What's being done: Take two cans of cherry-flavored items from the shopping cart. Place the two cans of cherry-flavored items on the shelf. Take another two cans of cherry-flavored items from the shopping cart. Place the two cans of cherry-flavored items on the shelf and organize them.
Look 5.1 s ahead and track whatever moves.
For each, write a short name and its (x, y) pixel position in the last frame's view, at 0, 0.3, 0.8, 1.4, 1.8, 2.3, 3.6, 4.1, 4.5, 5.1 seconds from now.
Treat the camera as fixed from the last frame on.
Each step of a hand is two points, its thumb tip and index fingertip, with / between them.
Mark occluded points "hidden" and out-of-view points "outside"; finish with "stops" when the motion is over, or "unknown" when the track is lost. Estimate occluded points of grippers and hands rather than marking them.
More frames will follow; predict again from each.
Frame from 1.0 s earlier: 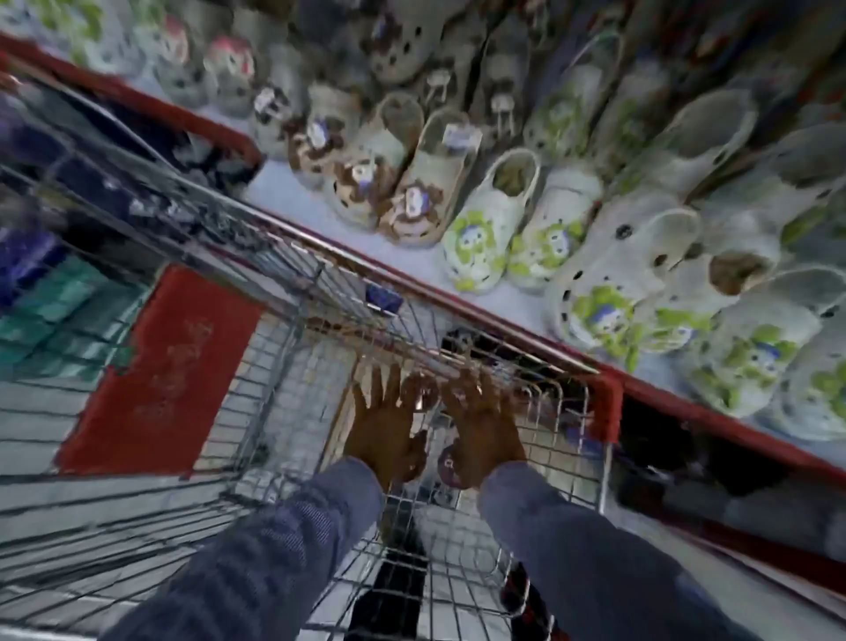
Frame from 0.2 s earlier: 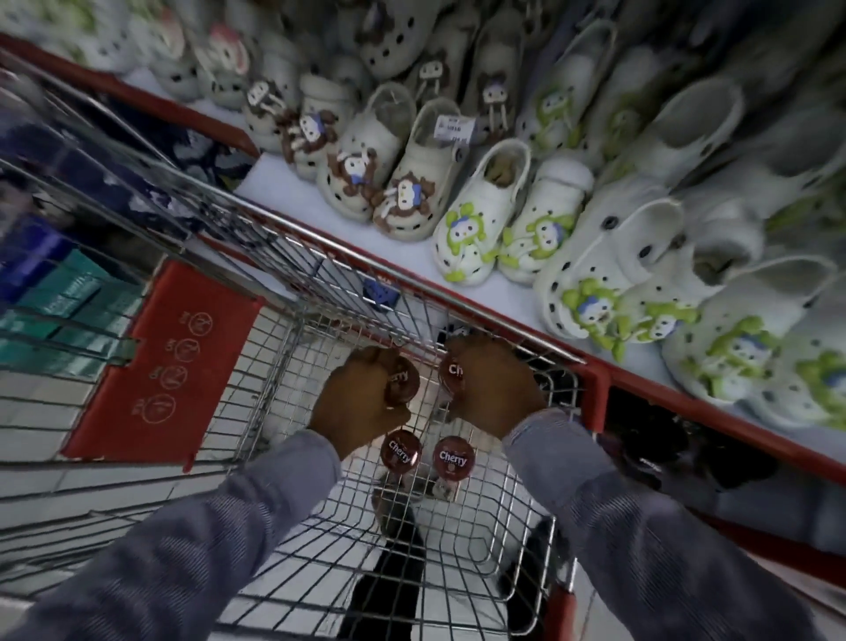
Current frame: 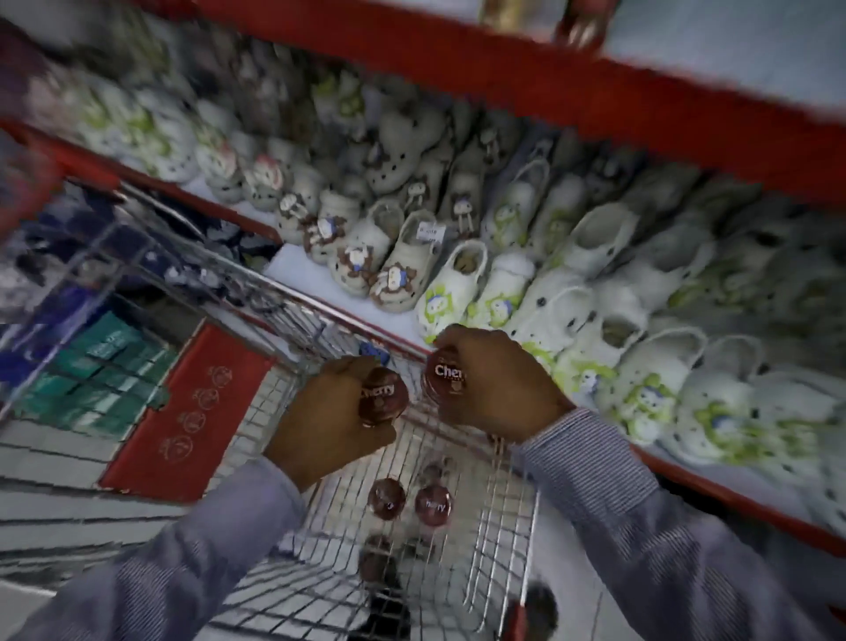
round dark red Cherry tin: (381, 395) (433, 259) outside (720, 12) (706, 11) (706, 11) (706, 11) (706, 11) (706, 11) (726, 6)
round dark red Cherry tin: (448, 375) (609, 210) outside (819, 12) (820, 23) (820, 23) (820, 23) (820, 23) (820, 23) (829, 11)
round dark red Cherry tin: (386, 498) hidden hidden hidden hidden hidden (416, 346) (760, 6) (732, 43) (702, 74)
round dark red Cherry tin: (432, 505) (432, 505) (432, 505) (432, 505) (432, 505) (432, 505) (524, 330) outside outside (827, 88)
left hand: (394, 433)/(387, 371) (471, 319)/(448, 200) (832, 20)/outside (725, 35)/outside (698, 151)/(760, 13) (422, 462)/(398, 396) (434, 400)/(426, 300) outside (812, 32)/outside outside
right hand: (438, 417)/(437, 351) (582, 298)/(564, 187) outside (793, 32)/outside (822, 116)/outside (443, 489)/(446, 410) (502, 382)/(513, 303) outside (838, 48)/outside outside

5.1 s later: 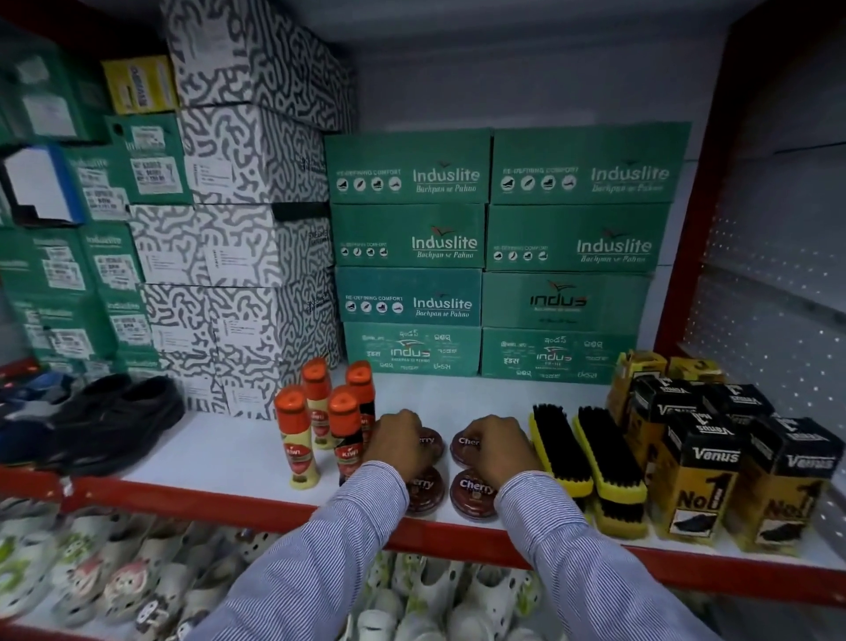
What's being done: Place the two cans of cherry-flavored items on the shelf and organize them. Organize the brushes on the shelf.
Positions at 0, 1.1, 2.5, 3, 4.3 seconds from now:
round dark red Cherry tin: (476, 493) (476, 493) (465, 479) (466, 482) (476, 486)
left hand: (446, 442)/(422, 440) (435, 452)/(425, 453) (441, 486)/(424, 466) (437, 480)/(433, 434) (541, 506)/(570, 449)
right hand: (464, 450)/(458, 444) (472, 457)/(469, 451) (466, 499)/(455, 484) (468, 476)/(461, 449) (607, 499)/(595, 437)

